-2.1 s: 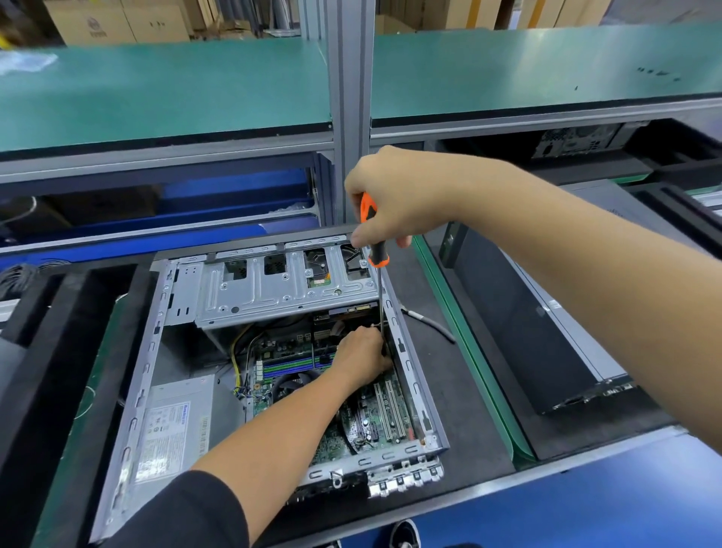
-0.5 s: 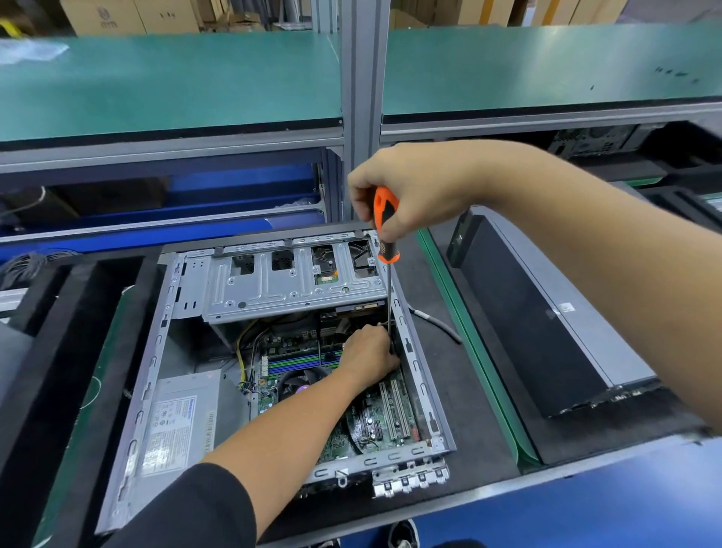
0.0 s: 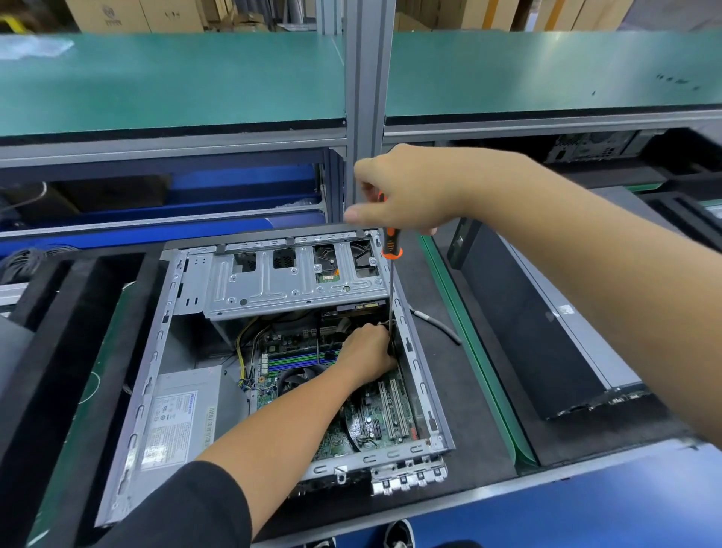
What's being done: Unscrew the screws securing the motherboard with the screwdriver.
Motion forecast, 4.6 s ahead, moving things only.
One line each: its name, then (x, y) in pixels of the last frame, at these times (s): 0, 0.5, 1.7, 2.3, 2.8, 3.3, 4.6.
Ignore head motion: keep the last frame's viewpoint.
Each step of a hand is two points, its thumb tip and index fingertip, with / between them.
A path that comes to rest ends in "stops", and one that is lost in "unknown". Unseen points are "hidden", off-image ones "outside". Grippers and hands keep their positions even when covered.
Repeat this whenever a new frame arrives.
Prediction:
right hand: (348, 213)/(381, 206) (399, 242)/(370, 233) (379, 231)/(366, 209) (353, 201)/(395, 204) (360, 206)/(384, 211) (360, 229)/(368, 224) (359, 209)/(397, 202)

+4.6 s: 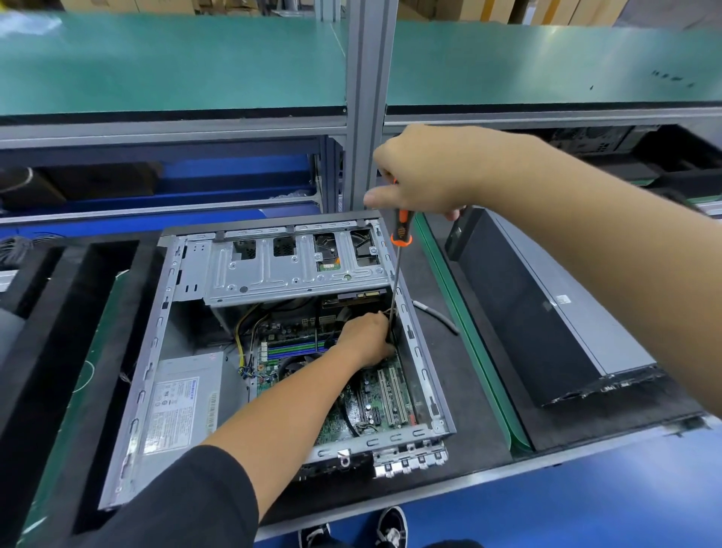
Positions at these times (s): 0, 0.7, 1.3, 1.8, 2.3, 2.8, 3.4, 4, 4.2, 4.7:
long screwdriver with orange and black handle: (402, 235) (395, 220) (400, 220) (400, 229) (400, 233) (396, 232) (384, 237) (387, 240) (387, 236) (377, 233)
left hand: (391, 343)/(379, 330) (382, 341)/(375, 338) (395, 343)/(386, 332) (387, 337)/(387, 324) (388, 334)/(387, 322) (391, 341)/(389, 324) (367, 319)/(336, 333) (363, 322)/(332, 342) stops
right hand: (365, 195)/(404, 189) (376, 195)/(378, 175) (378, 193)/(383, 169) (382, 202)/(385, 180) (384, 209)/(385, 187) (379, 208)/(380, 187) (362, 214)/(365, 196) (364, 218)/(370, 199) (365, 210)/(369, 192) (353, 206)/(359, 190)

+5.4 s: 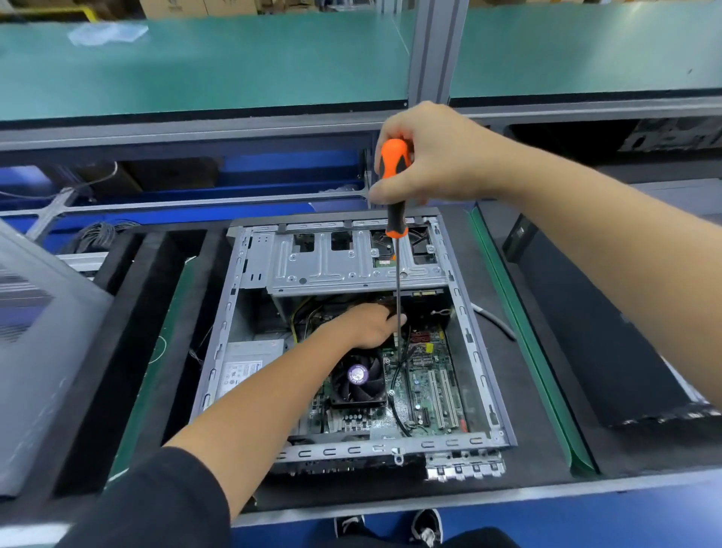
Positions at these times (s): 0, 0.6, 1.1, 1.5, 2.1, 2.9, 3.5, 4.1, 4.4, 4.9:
long screwdriver with orange and black handle: (396, 227) (284, 217) (261, 244) (304, 108) (409, 203) (420, 234) (351, 213) (354, 190) (445, 198) (470, 264)
open desktop computer case: (349, 339) (349, 339) (349, 339) (349, 339) (350, 344) (351, 341) (331, 342) (317, 337) (308, 334) (298, 319)
grey-handled cutting pliers: (491, 318) (491, 318) (491, 318) (491, 318) (491, 318) (491, 318) (491, 318) (491, 318) (491, 318) (503, 306)
left hand: (404, 316)/(381, 331) (304, 337)/(312, 342) (320, 337)/(316, 351) (340, 257)/(341, 279) (376, 294)/(363, 246) (380, 288)/(359, 246) (338, 270)/(301, 248) (321, 261)/(288, 251) (417, 241)/(406, 231) (484, 299)/(474, 300)
right hand: (372, 192)/(389, 173) (246, 164)/(277, 167) (219, 228)/(255, 226) (256, 15)/(285, 30) (407, 219)/(410, 231) (435, 246)/(445, 241) (371, 215)/(374, 216) (348, 202)/(370, 203) (441, 217)/(457, 216) (475, 272)/(475, 268)

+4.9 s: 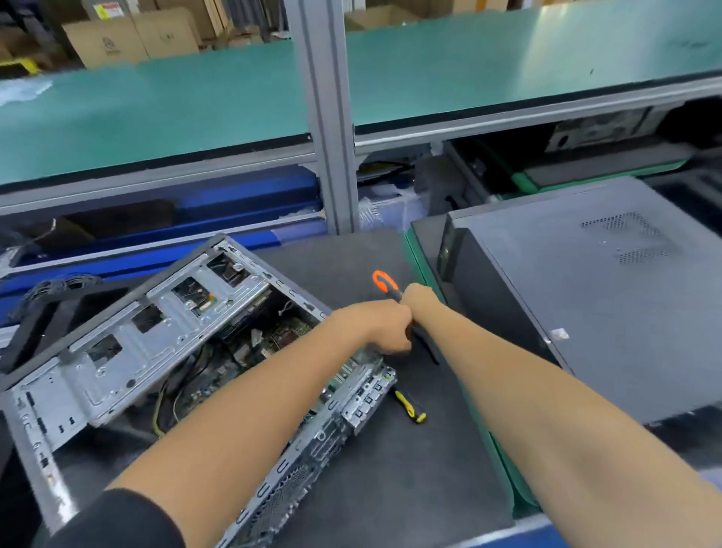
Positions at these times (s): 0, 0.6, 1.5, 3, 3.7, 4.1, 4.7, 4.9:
long screwdriver with orange and black handle: (396, 294) (415, 305) (382, 327) (259, 285) (240, 269) (235, 255) (237, 247) (247, 247)
open desktop computer case: (197, 390) (197, 390) (205, 412) (216, 402) (213, 394) (255, 372) (275, 360) (278, 361)
grey-handled cutting pliers: (422, 342) (411, 324) (433, 326) stops
small screwdriver with yellow and black handle: (407, 406) (407, 406) (412, 396) (383, 399) (383, 399) (383, 399) hidden hidden
left hand: (399, 339)/(388, 342) (404, 326)/(393, 335) (377, 311)/(339, 333) (206, 329)/(175, 308) (150, 297)/(121, 283) (149, 306)/(110, 288) (165, 310)/(118, 300) (174, 308)/(131, 295)
right hand: (400, 303)/(403, 297) (429, 319)/(431, 316) (396, 338)/(399, 332) (276, 286)/(275, 280) (262, 263)/(255, 259) (257, 247)/(253, 245) (264, 241)/(256, 241) (275, 239)/(263, 240)

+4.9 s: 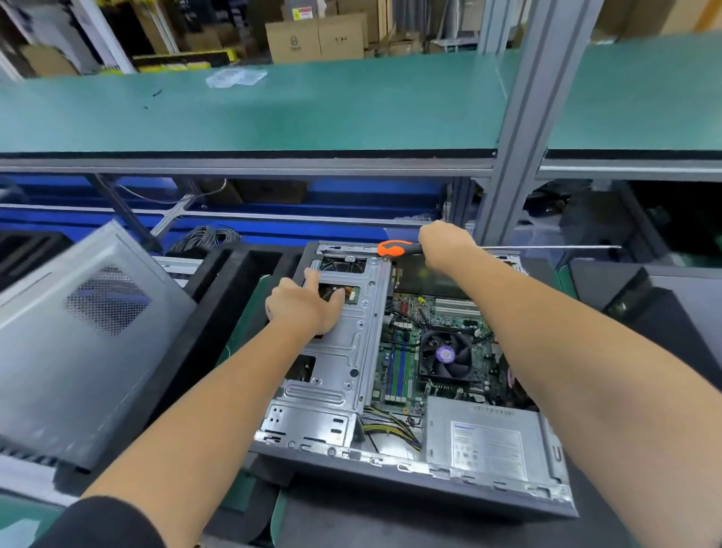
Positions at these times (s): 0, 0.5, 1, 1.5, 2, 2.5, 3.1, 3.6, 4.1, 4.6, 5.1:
long screwdriver with orange and black handle: (412, 249) (405, 160) (472, 175) (525, 189) (525, 199) (540, 204) (544, 193) (543, 201) (540, 199) (539, 204) (535, 210)
left hand: (342, 287)/(307, 265) (405, 269)/(396, 255) (460, 296)/(476, 298) (491, 286)/(486, 296) (497, 295)/(496, 295) (494, 313)/(495, 305) (494, 299)/(492, 297) (491, 310)/(494, 302) (495, 304)/(494, 299) (494, 311)/(492, 304) (498, 313)/(492, 306)
right hand: (440, 247)/(430, 246) (410, 157)/(417, 180) (472, 131)/(463, 144) (512, 151)/(540, 138) (509, 166)/(532, 152) (528, 174)/(549, 163) (534, 161)/(558, 151) (531, 172)/(553, 159) (527, 169)/(549, 157) (526, 173)/(547, 160) (521, 180)/(542, 166)

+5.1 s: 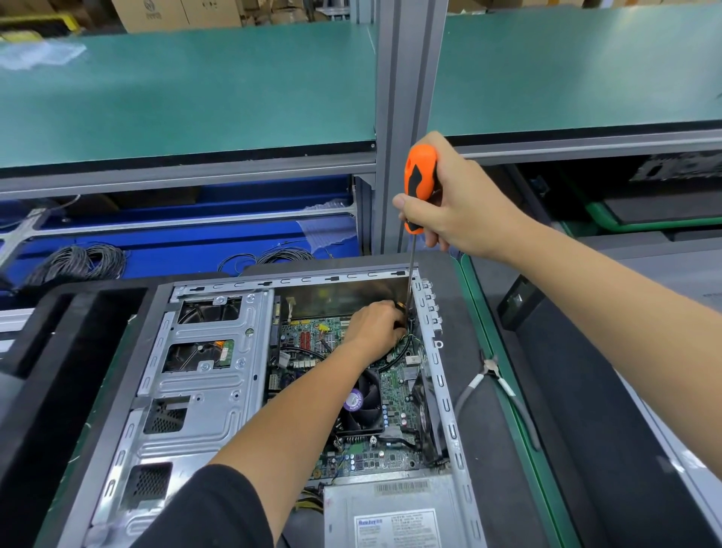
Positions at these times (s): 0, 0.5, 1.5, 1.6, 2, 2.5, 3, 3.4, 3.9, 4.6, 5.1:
left hand: (404, 325)/(399, 316) (406, 322)/(398, 316) (404, 323)/(394, 318) (403, 321)/(395, 317) (396, 325)/(397, 321) (397, 326)/(398, 319) (382, 299)/(382, 309) (406, 255)/(429, 258) (425, 253)/(403, 266) (407, 262)/(418, 269) (419, 254)/(391, 266)
right hand: (393, 192)/(414, 173) (389, 192)/(411, 177) (389, 201)/(400, 159) (386, 185)/(409, 162) (401, 187)/(407, 184) (391, 187)/(432, 193) (381, 174)/(405, 185) (410, 208)/(407, 191) (373, 174)/(419, 179) (404, 222)/(391, 195) (366, 175)/(396, 173)

